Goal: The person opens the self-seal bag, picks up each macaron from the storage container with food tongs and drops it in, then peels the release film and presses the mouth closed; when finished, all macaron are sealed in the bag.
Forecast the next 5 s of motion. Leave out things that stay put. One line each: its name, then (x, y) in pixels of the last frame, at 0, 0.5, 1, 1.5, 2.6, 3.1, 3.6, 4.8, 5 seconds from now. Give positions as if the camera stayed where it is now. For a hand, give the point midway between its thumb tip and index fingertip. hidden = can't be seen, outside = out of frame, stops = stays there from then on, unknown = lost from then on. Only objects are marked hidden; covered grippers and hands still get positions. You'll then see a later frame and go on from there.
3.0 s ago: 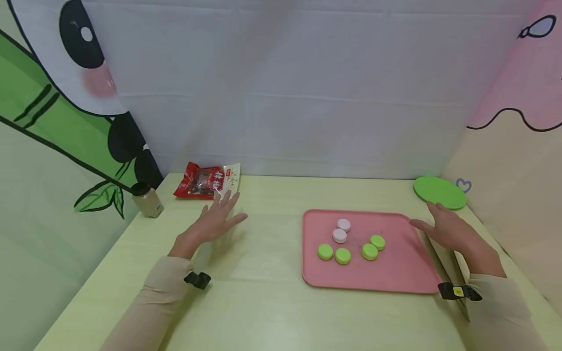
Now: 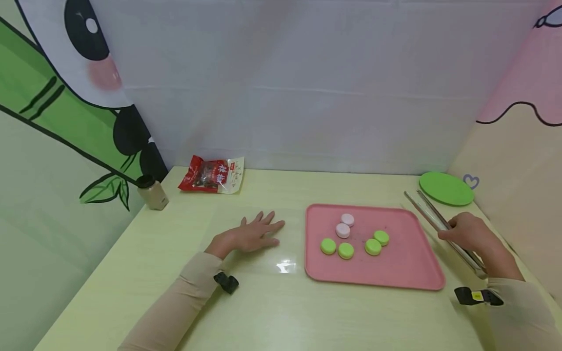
metal food tongs: (444, 232) (441, 231) (438, 230) (434, 229) (400, 227) (393, 227) (392, 227) (314, 230) (305, 231)

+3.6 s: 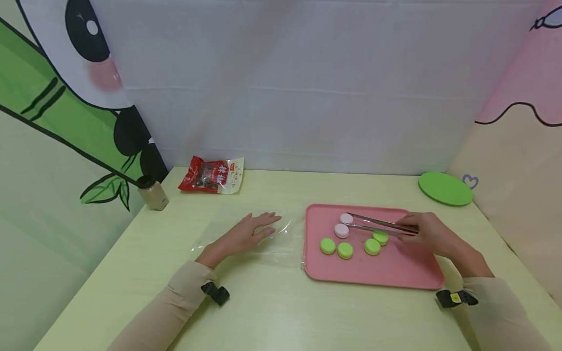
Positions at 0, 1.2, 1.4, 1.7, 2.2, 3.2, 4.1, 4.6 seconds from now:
metal food tongs: (390, 227) (313, 231) (304, 231) (296, 228) (284, 225) (288, 225) (343, 225) (390, 231)
pale pink macaron: (346, 218) hidden hidden hidden hidden (241, 218) hidden hidden
right hand: (388, 232) (312, 238) (303, 237) (297, 232) (285, 231) (292, 230) (351, 238) (399, 242)

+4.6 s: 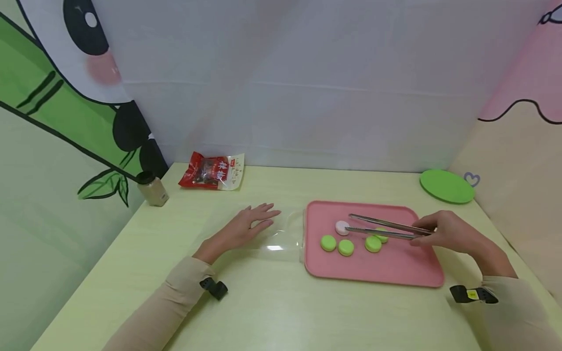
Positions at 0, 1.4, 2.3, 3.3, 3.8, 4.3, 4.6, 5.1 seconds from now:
metal food tongs: (392, 228) (363, 225) (304, 228) (281, 232) (272, 231) (269, 228) (269, 226) (276, 228)
pale pink macaron: (342, 227) (319, 221) hidden hidden hidden (223, 225) stops
right hand: (400, 240) (371, 236) (313, 235) (285, 238) (276, 235) (275, 235) (275, 233) (284, 233)

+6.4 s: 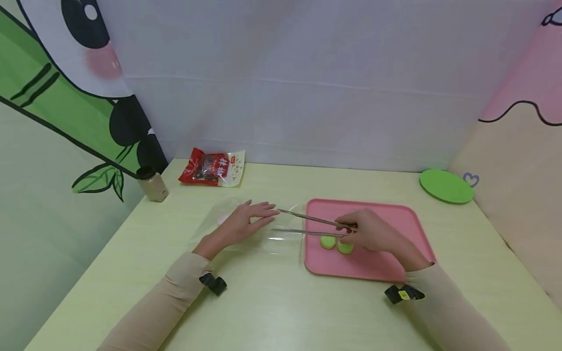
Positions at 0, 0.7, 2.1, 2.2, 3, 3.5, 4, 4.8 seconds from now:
metal food tongs: (317, 225) (391, 222) (424, 233) (423, 232) (371, 224) (328, 232) (295, 230) (276, 233)
green macaron: (381, 233) (381, 233) (380, 226) (378, 224) (326, 216) (285, 228) hidden hidden
right hand: (328, 236) (399, 239) (430, 242) (429, 241) (377, 233) (334, 237) (302, 235) (278, 237)

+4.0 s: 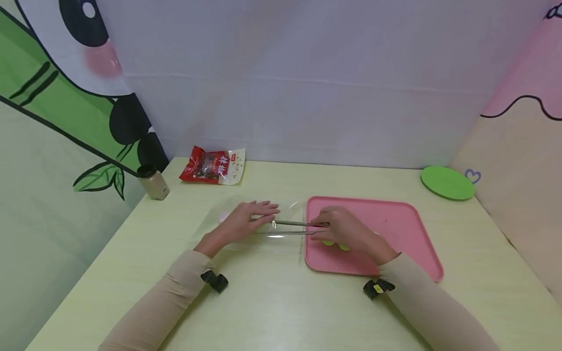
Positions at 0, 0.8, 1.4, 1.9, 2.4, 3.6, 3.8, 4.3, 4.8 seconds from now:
metal food tongs: (296, 228) (276, 231) (273, 231) (271, 231) (284, 232) (350, 222) (357, 219) (383, 216) (401, 233)
right hand: (302, 232) (278, 235) (276, 234) (273, 234) (288, 236) (357, 227) (364, 224) (389, 223) (409, 235)

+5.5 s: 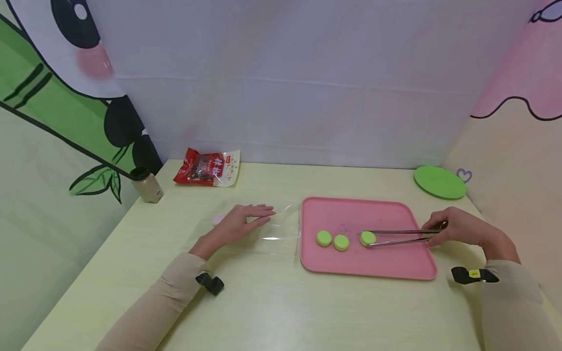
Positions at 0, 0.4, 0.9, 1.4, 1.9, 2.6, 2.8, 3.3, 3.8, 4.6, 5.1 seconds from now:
metal food tongs: (407, 236) (407, 234) (375, 228) (336, 229) (316, 222) (297, 218) (292, 218) (290, 216) (294, 215) (361, 211) (384, 235)
green macaron: (367, 238) (367, 233) (333, 227) (296, 226) (275, 217) (264, 209) (261, 207) (253, 202) stops
right hand: (415, 238) (416, 237) (385, 232) (345, 233) (319, 229) (297, 228) (293, 228) (287, 225) (293, 226) (368, 221) (395, 238)

